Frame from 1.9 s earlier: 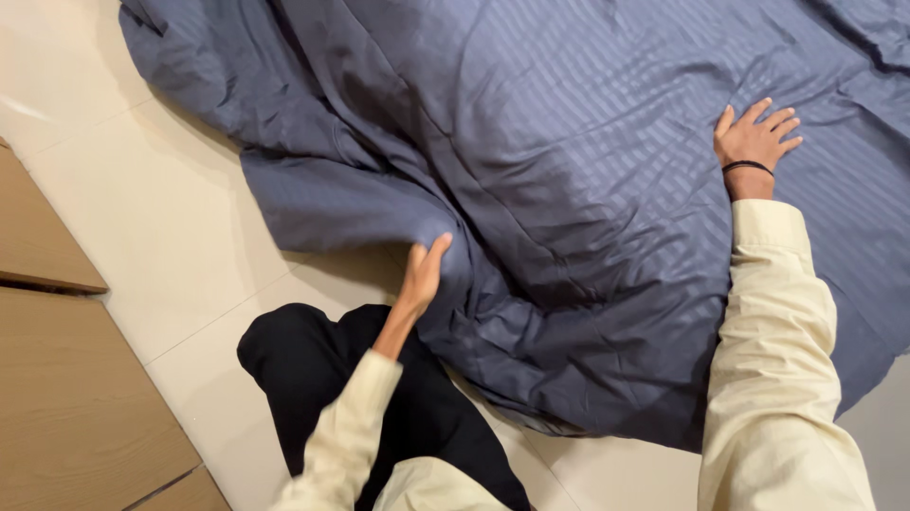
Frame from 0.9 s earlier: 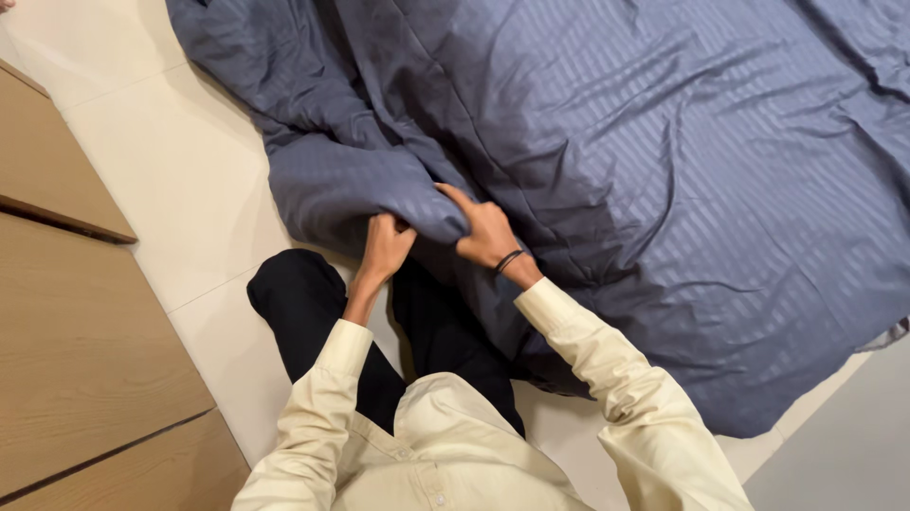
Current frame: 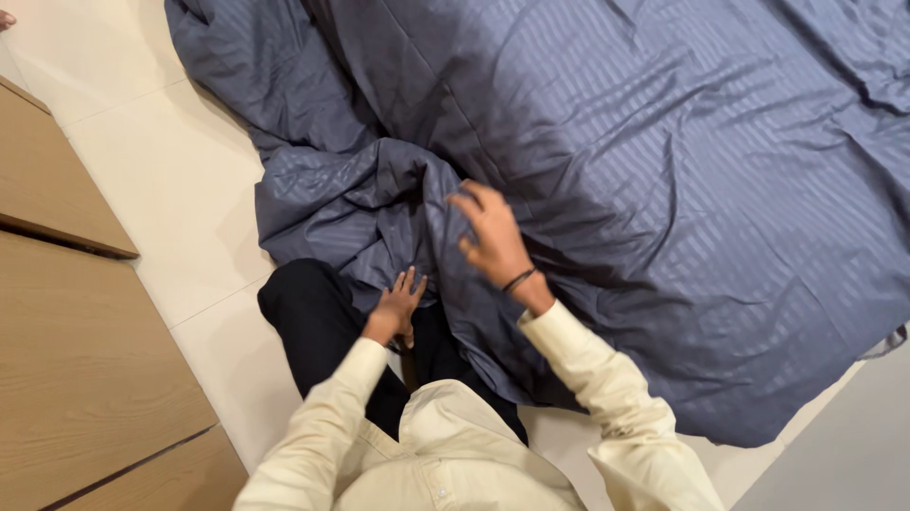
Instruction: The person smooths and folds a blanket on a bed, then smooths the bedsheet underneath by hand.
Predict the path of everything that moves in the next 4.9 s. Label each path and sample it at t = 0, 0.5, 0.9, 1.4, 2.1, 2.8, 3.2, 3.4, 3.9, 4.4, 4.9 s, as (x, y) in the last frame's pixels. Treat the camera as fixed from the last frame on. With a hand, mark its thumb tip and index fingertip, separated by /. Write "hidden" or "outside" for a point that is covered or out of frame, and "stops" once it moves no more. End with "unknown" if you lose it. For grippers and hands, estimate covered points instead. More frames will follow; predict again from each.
blue-gray striped blanket: (569, 185) (563, 189) (562, 184) (562, 182) (563, 169) (561, 162) (574, 174) (576, 171) (555, 168) (546, 167) (576, 171)
left hand: (402, 331)/(422, 275) (410, 258)/(407, 254) (412, 296)/(387, 243) (398, 315)/(376, 256) (389, 266)/(349, 213) (158, 67)/(137, 27) (418, 202)/(409, 141) (411, 166)/(408, 152) (329, 127)/(328, 123) (271, 77)/(266, 76) (306, 37)/(291, 39)
right hand: (464, 241)/(451, 198) (426, 298)/(426, 237) (422, 267)/(431, 249) (456, 225)/(460, 194) (482, 214)/(486, 185) (546, 232)/(543, 211) (529, 228)/(521, 208) (509, 257)/(539, 224) (444, 288)/(450, 277) (489, 289)/(493, 264) (521, 430)/(507, 354)

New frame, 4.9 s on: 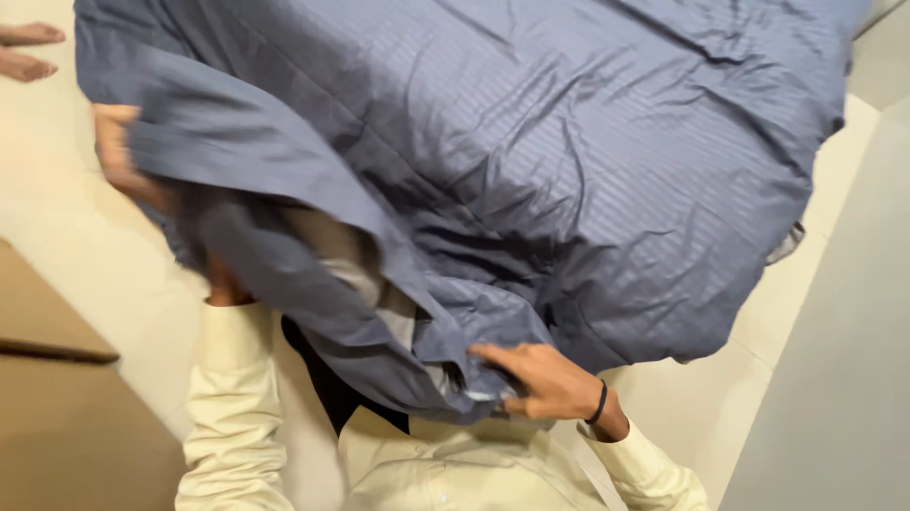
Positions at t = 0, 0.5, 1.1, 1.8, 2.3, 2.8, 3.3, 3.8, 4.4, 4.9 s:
blue-gray striped blanket: (476, 170) (468, 166) (461, 116) (521, 64) outside (645, 34) (595, 59) (552, 67) (494, 44) (478, 78)
left hand: (213, 114)/(201, 119) (453, 213)/(449, 178) (267, 122)/(248, 104) (507, 27)/outside outside outside (645, 42)/(641, 11) (641, 45)/(642, 20) (411, 86)/(416, 74) (350, 176)/(370, 186)
right hand: (502, 412)/(472, 348) (489, 267)/(507, 253) (674, 181)/(711, 159) (744, 139)/(742, 159) (784, 138)/(773, 153) outside (736, 84)/(771, 66) (736, 89)/(773, 73) (668, 119)/(693, 111) (450, 79)/(431, 63)

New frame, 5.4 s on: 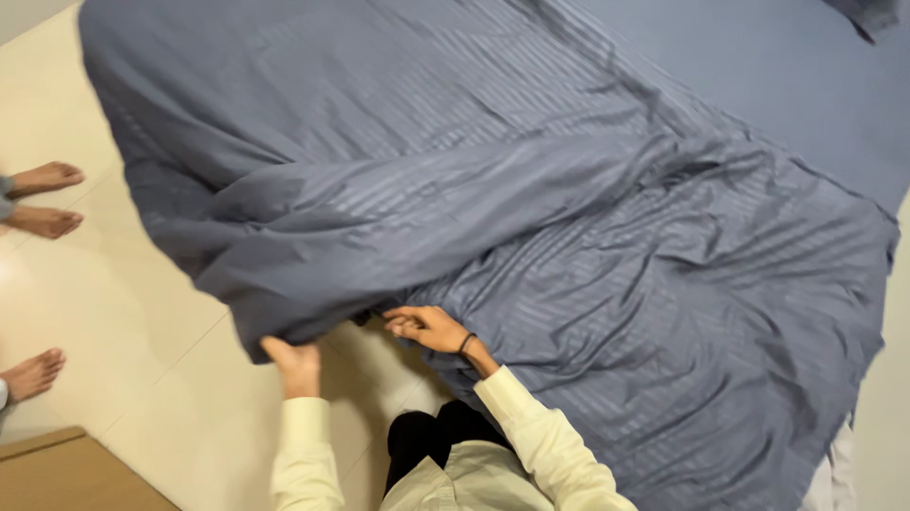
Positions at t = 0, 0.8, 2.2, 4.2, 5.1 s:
blue-gray striped blanket: (491, 220) (524, 206) (518, 187) (537, 192) (549, 178)
left hand: (252, 327)/(268, 300) (473, 79)/(430, 20) (485, 182)/(472, 137) (425, 2)/outside (403, 195)/(391, 157)
right hand: (398, 328)/(383, 313) (507, 72)/(500, 37) (516, 156)/(544, 116) (556, 100)/(600, 59) (478, 160)/(504, 128)

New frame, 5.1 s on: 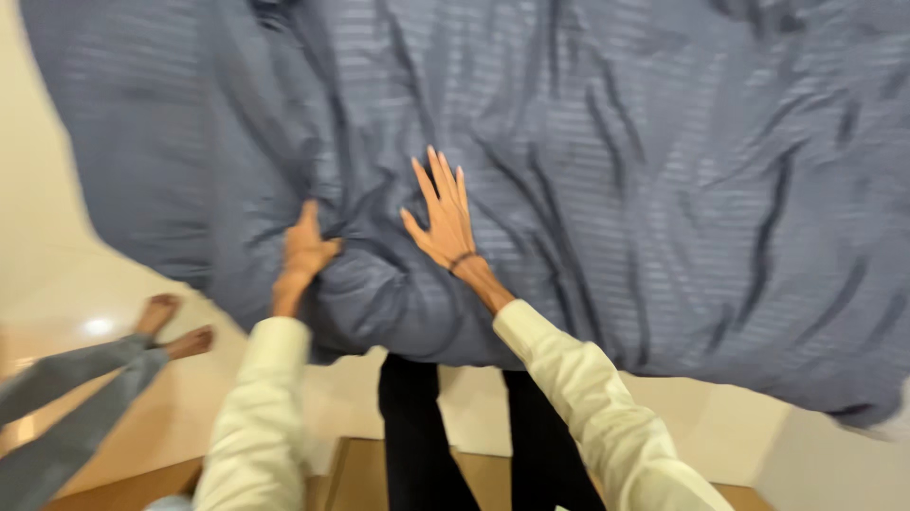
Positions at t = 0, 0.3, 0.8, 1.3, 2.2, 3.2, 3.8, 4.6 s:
blue-gray striped blanket: (498, 177) (509, 150) (486, 134) (483, 204) (479, 317) (520, 338) (520, 308) (543, 334)
left hand: (343, 241)/(312, 199) (381, 233)/(358, 195) (373, 321)/(343, 297) (322, 237)/(332, 225) (247, 217)/(263, 182) (272, 163)/(314, 163) (375, 165)/(369, 174) (545, 180)/(568, 168)
right hand: (404, 212)/(421, 160) (386, 292)/(417, 253) (323, 340)/(343, 312) (249, 317)/(317, 282) (224, 333)/(249, 328) (270, 290)/(281, 279) (371, 180)/(408, 194) (478, 234)/(514, 256)

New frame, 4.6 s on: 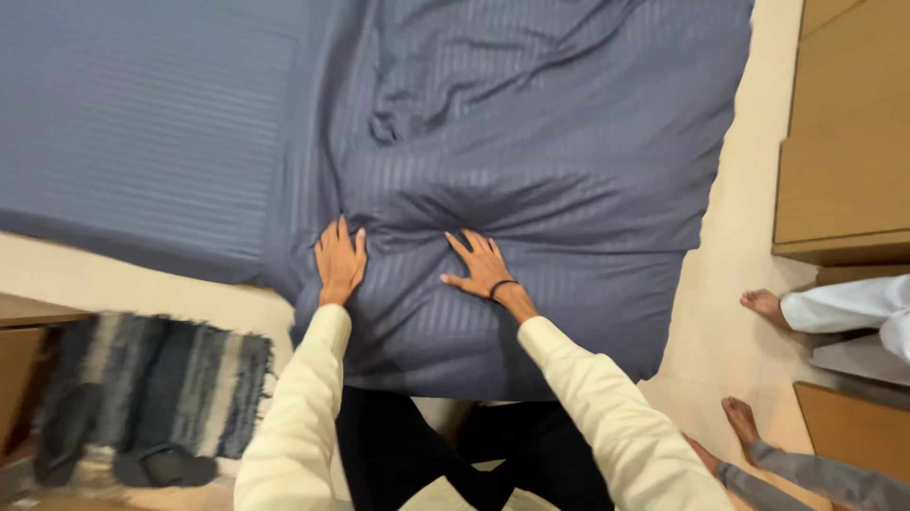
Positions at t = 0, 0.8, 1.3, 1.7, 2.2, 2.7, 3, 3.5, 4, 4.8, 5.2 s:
blue-gray striped blanket: (512, 170) (536, 116) (571, 67) (543, 74) (536, 76) (551, 70) (550, 56) (534, 52) (570, 57) (578, 67) (589, 62)
left hand: (361, 236)/(340, 220) (360, 94)/(341, 96) (321, 63)/(286, 50) (323, 15)/(276, 1) outside (447, 42)/outside (424, 8)/outside outside outside (542, 235)/(575, 192) (522, 90)/(516, 42)
right hand: (441, 278)/(448, 233) (464, 139)/(466, 120) (451, 114)/(441, 98) (551, 33)/outside (620, 21)/outside (666, 36)/outside (781, 31)/(809, 8) (785, 77)/(779, 102) (815, 133)/(807, 152) (623, 120)/(624, 59) (576, 70)/(573, 33)

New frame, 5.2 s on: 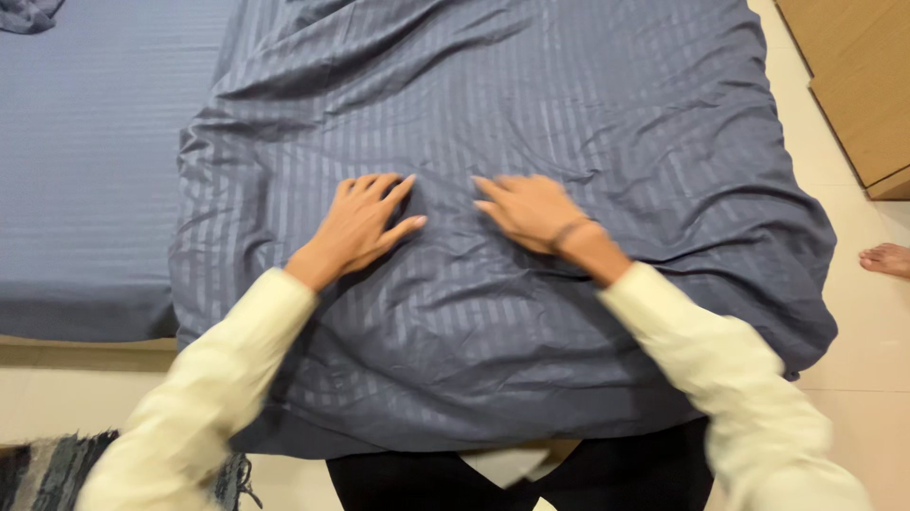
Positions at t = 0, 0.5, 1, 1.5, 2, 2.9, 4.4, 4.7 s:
blue-gray striped blanket: (498, 206) (477, 203) (466, 203) (480, 214) (472, 215) (473, 224) (490, 192) (509, 180)
left hand: (423, 232)/(417, 190) (287, 187)/(260, 151) (289, 176)/(268, 156) (312, 185)/(288, 149) (270, 197)/(252, 169) (265, 216)/(250, 181) (184, 248)/(150, 246) (218, 256)/(205, 270)
right hand: (486, 214)/(483, 182) (595, 161)/(607, 123) (689, 161)/(715, 136) (559, 203)/(561, 161) (657, 198)/(684, 166) (776, 303)/(771, 327) (430, 261)/(426, 248) (332, 224)/(311, 180)

